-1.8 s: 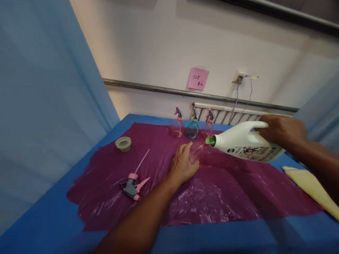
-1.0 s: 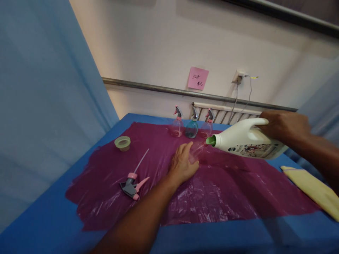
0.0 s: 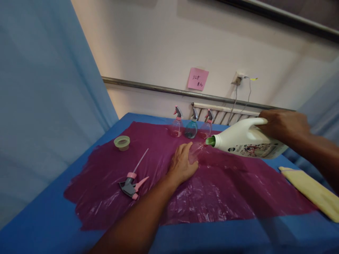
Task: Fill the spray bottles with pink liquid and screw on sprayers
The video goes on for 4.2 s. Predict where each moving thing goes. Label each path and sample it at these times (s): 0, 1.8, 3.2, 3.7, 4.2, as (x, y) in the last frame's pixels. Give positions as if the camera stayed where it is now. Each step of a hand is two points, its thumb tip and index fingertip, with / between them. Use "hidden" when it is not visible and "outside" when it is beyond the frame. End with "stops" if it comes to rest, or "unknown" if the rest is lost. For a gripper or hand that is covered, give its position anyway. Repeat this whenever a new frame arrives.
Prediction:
white detergent jug: (247, 140) (238, 142) (249, 144) stops
clear pink spray bottle: (195, 151) (191, 152) hidden (190, 157) (190, 155)
grey and pink sprayer head: (130, 186) (130, 186) (130, 186) (123, 193) (223, 116)
left hand: (195, 162)/(192, 143) (193, 160)/(184, 140) unknown
right hand: (257, 125)/(261, 125) (245, 139)/(245, 142) (155, 181)/(151, 180) (128, 182)/(127, 184) (214, 120)/(214, 111)

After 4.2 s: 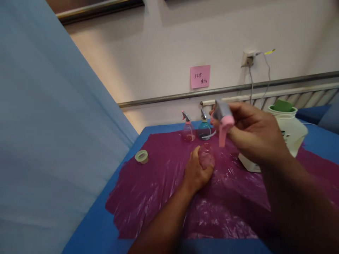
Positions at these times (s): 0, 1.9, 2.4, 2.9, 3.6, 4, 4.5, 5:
grey and pink sprayer head: (223, 116) (208, 139) (210, 140) (210, 140) (210, 139) (211, 140) (209, 140) (207, 138)
left hand: (212, 165)/(201, 147) (212, 167)/(201, 146) (214, 164)/(203, 146) (213, 165)/(204, 146) (214, 164)/(204, 146) (214, 165)/(203, 145) (215, 163)/(205, 146) (215, 165)/(202, 140)
right hand: (212, 124)/(211, 113) (204, 147)/(203, 143) (205, 146)/(206, 141) (206, 145)/(206, 141) (206, 144)/(207, 142) (208, 150)/(204, 144) (206, 148)/(208, 142) (203, 147)/(212, 141)

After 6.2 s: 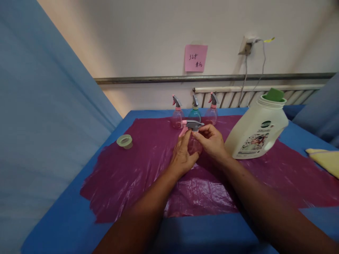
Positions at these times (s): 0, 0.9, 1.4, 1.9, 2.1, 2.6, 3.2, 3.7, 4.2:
right hand: (193, 133)/(198, 132) (192, 134)/(197, 130) (193, 134)/(193, 129) (192, 134)/(194, 131) (198, 132)/(198, 125) (202, 132)/(197, 126) (191, 142)/(191, 129) (195, 145)/(189, 133) (198, 141)/(195, 129)

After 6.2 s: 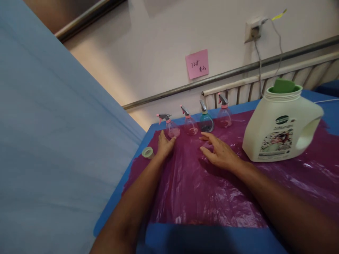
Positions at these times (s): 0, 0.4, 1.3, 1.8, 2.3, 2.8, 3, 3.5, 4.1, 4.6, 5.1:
clear pink spray bottle: (191, 126) (191, 126) (191, 126) (191, 126) (191, 122) (202, 146) (207, 154) (203, 150) (203, 151) (203, 152) hidden
grey and pink sprayer head: (185, 111) (185, 111) (185, 111) (185, 111) (184, 109) (192, 122) (202, 130) (198, 128) (200, 129) (201, 132) (199, 133)
right hand: (201, 149)/(199, 134) (202, 147)/(199, 133) (262, 163)/(254, 144) unknown

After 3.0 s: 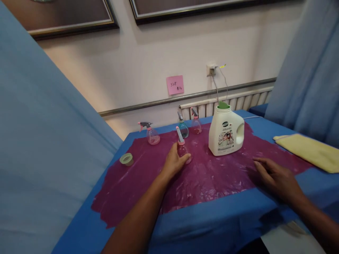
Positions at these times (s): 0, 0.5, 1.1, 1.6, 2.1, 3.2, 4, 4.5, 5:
grey and pink sprayer head: (180, 135) (177, 133) (178, 134) (178, 136) (177, 137) (179, 139) (141, 162) (140, 186) (136, 177)
right hand: (255, 166)/(253, 162) (248, 161)/(244, 161) (225, 156)/(223, 154) (178, 144)/(182, 142) (180, 145)/(183, 134) (180, 145)/(186, 131) (150, 161)/(141, 157) (142, 180)/(141, 184) (168, 171)/(160, 167)

